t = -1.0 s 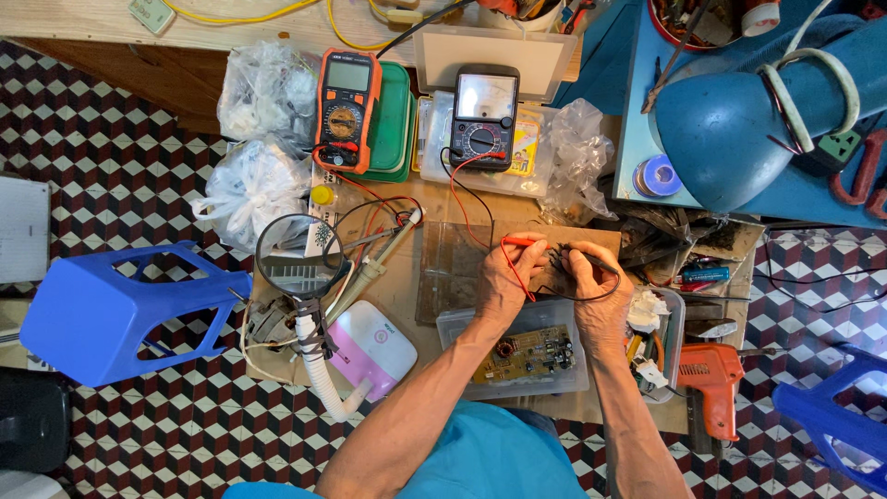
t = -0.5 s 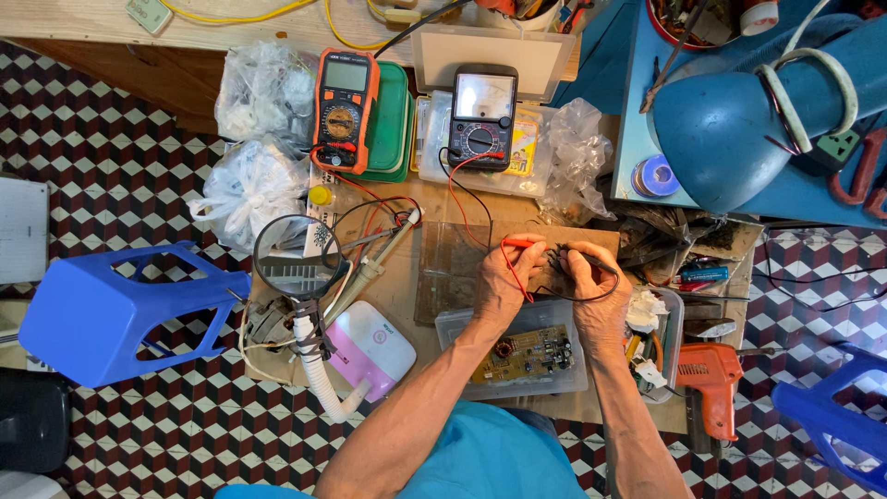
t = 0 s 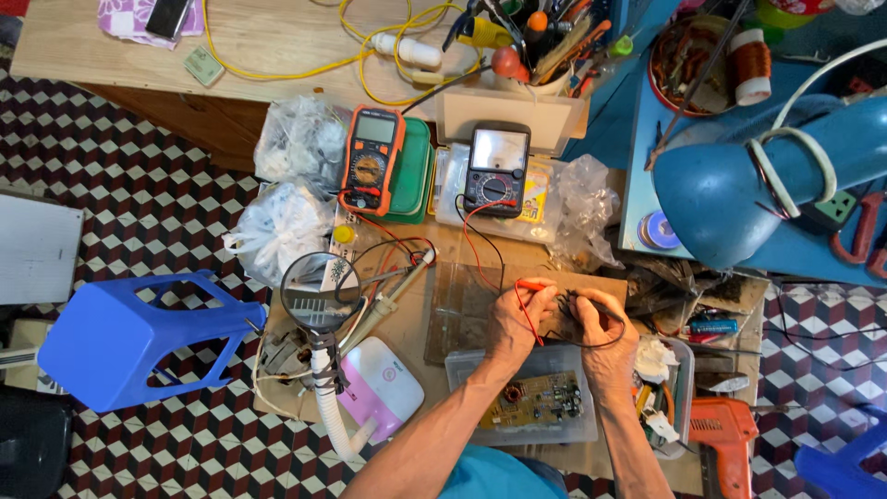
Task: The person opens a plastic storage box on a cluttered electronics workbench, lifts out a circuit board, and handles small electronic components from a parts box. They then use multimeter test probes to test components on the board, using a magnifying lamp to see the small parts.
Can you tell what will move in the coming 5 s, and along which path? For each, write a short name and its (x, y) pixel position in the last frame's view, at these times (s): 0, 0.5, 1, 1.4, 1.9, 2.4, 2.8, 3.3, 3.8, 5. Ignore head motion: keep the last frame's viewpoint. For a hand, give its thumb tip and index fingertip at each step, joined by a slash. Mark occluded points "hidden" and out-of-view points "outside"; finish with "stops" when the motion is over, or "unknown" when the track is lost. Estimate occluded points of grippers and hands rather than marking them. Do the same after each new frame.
red test probe: (535, 286) (531, 285) (520, 297) (524, 299) (526, 299) (529, 301) (531, 301) (529, 301) stops
left hand: (550, 288)/(554, 285) (548, 290)/(551, 286) (536, 302)/(542, 296) stops

